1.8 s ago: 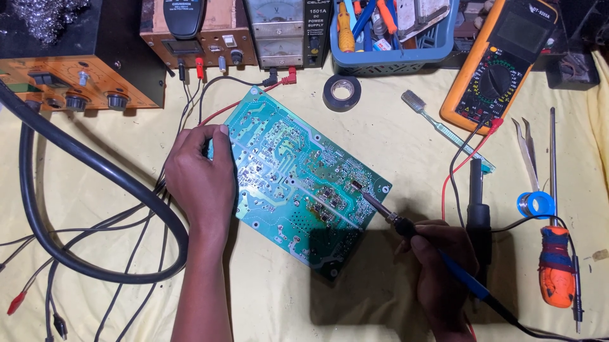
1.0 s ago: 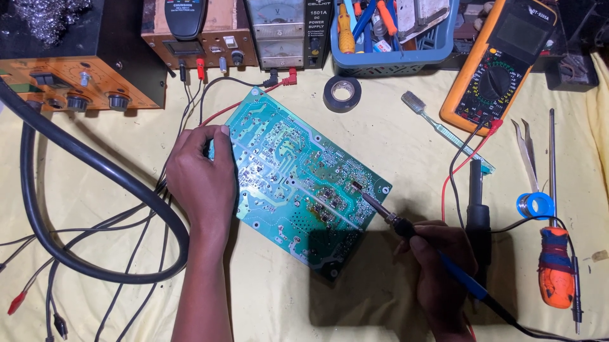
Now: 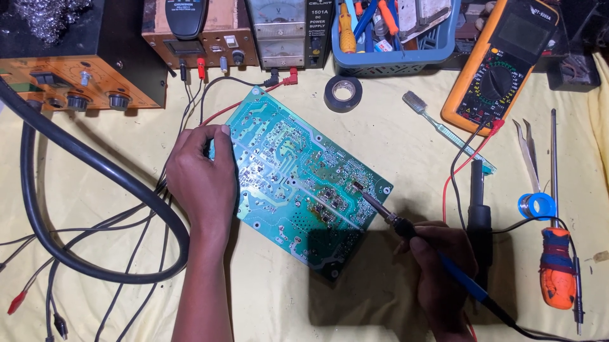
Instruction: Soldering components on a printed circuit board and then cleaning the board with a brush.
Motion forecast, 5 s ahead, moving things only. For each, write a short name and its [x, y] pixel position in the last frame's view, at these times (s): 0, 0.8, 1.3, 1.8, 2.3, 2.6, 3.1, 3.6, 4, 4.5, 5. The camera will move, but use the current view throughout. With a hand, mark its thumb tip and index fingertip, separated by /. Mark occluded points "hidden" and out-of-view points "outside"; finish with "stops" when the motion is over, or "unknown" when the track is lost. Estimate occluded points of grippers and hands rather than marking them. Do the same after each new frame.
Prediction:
blue-handled soldering iron: [429, 249] [428, 248] [427, 247] [426, 248] [426, 248] [424, 247] [425, 248] [423, 247] [425, 248] [423, 247] [454, 256]
right hand: [416, 241]/[420, 233] [414, 239]/[418, 235] [413, 240]/[418, 231] [412, 240]/[416, 232] [412, 241]/[415, 234] [411, 241]/[416, 233] [411, 242]/[417, 234] [409, 239]/[413, 233] [411, 241]/[415, 233] [409, 239]/[413, 232] [452, 252]/[460, 236]

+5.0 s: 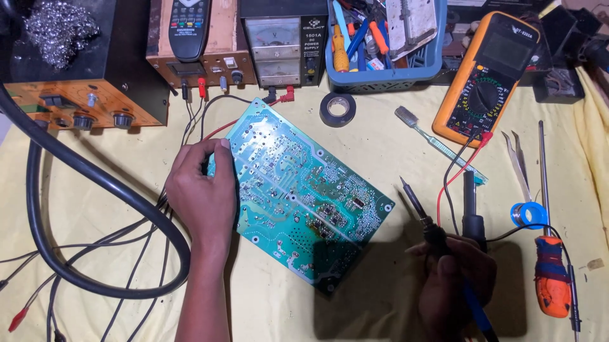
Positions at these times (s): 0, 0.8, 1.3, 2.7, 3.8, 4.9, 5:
blue-handled soldering iron: [449, 266] [420, 273] [420, 272] [454, 265] [460, 261] outside outside
left hand: [219, 144]/[225, 145] [219, 144]/[223, 144] [219, 144]/[225, 145] [218, 142]/[220, 145] [228, 153]/[226, 144] [206, 161]/[212, 151] [206, 160]/[209, 150]
right hand: [447, 263]/[454, 247] [408, 264]/[409, 259] [410, 263]/[410, 256] [434, 255]/[453, 254] [439, 250]/[445, 239] outside outside

